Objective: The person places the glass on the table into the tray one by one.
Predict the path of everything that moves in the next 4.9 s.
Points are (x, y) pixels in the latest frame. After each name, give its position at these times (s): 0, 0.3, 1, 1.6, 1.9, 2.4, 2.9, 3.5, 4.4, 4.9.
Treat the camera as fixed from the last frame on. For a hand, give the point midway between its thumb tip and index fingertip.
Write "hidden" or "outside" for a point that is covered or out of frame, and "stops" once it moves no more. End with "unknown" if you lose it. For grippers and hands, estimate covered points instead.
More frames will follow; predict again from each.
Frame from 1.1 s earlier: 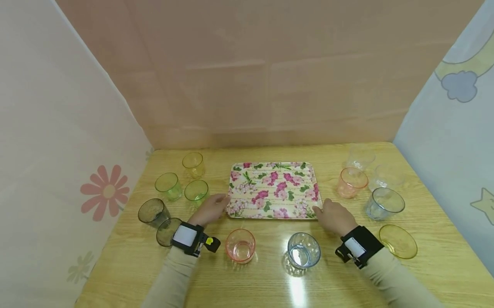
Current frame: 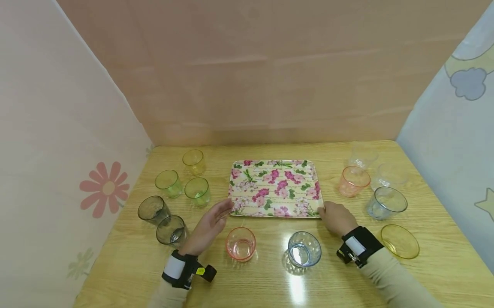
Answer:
pink glass: (241, 245) (241, 245) (240, 244) (236, 229) (237, 209) (237, 171) (238, 164) stops
left hand: (232, 210) (235, 230) (247, 246) (244, 230) (244, 208) (245, 170) (243, 163) (245, 160) (245, 158) (243, 157)

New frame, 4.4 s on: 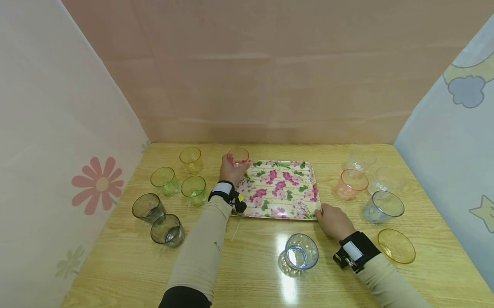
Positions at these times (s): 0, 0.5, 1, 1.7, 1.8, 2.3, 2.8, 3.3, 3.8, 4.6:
blue glass: (300, 252) (300, 252) (300, 252) (300, 252) (300, 252) (300, 252) (300, 251) (298, 245) (269, 206) (241, 182)
left hand: (243, 158) (241, 157) (229, 144) (272, 175) (279, 190) (301, 239) (308, 255) (306, 249) (278, 207) (247, 181)

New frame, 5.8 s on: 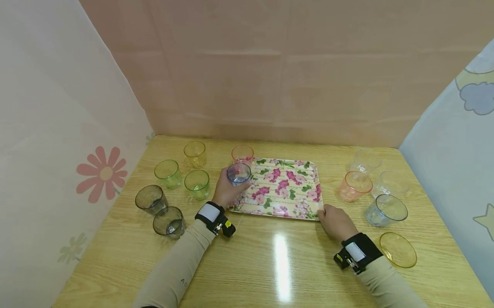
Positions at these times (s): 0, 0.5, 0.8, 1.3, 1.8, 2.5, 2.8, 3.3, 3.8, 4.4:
left hand: (245, 175) (245, 175) (245, 174) (244, 174) (240, 172) (229, 169) (217, 180) (158, 205) (161, 218) (172, 218)

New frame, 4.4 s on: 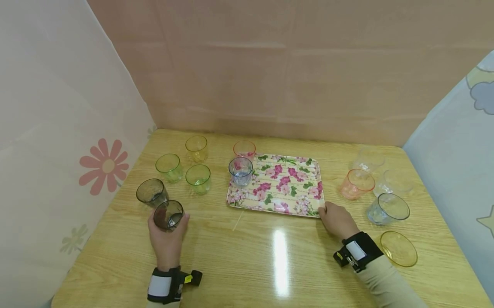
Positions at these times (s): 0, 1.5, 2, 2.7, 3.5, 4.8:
smoky gray glass: (169, 216) (221, 201) (235, 189) stops
left hand: (173, 212) (228, 199) (241, 189) (242, 189) (244, 189) (224, 188)

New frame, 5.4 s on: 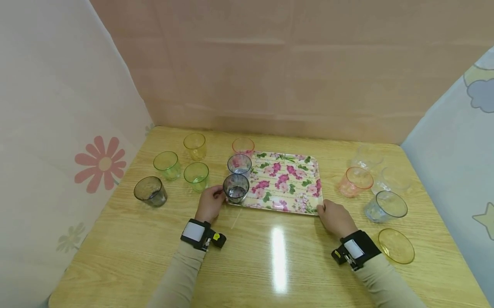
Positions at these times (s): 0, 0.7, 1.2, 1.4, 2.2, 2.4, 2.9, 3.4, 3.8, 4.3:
yellow glass: (394, 246) (394, 246) (394, 246) (394, 246) (394, 246) (394, 246) (393, 247) (387, 242) (368, 229) (342, 204)
right hand: (327, 213) (325, 214) (336, 212) (356, 212) (432, 245) (418, 248) (400, 249) (392, 244) (372, 229) (349, 203)

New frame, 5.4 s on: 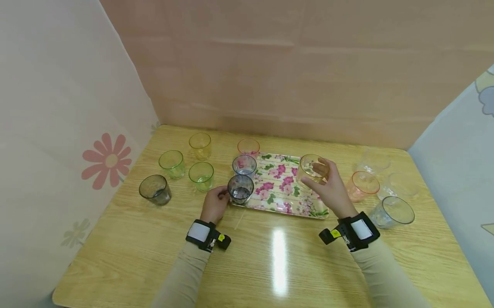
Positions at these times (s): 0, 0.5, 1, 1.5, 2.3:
yellow glass: (312, 169) (298, 162) (283, 157) (274, 155) (270, 155)
right hand: (317, 168) (303, 161) (287, 154) (278, 153) (274, 152)

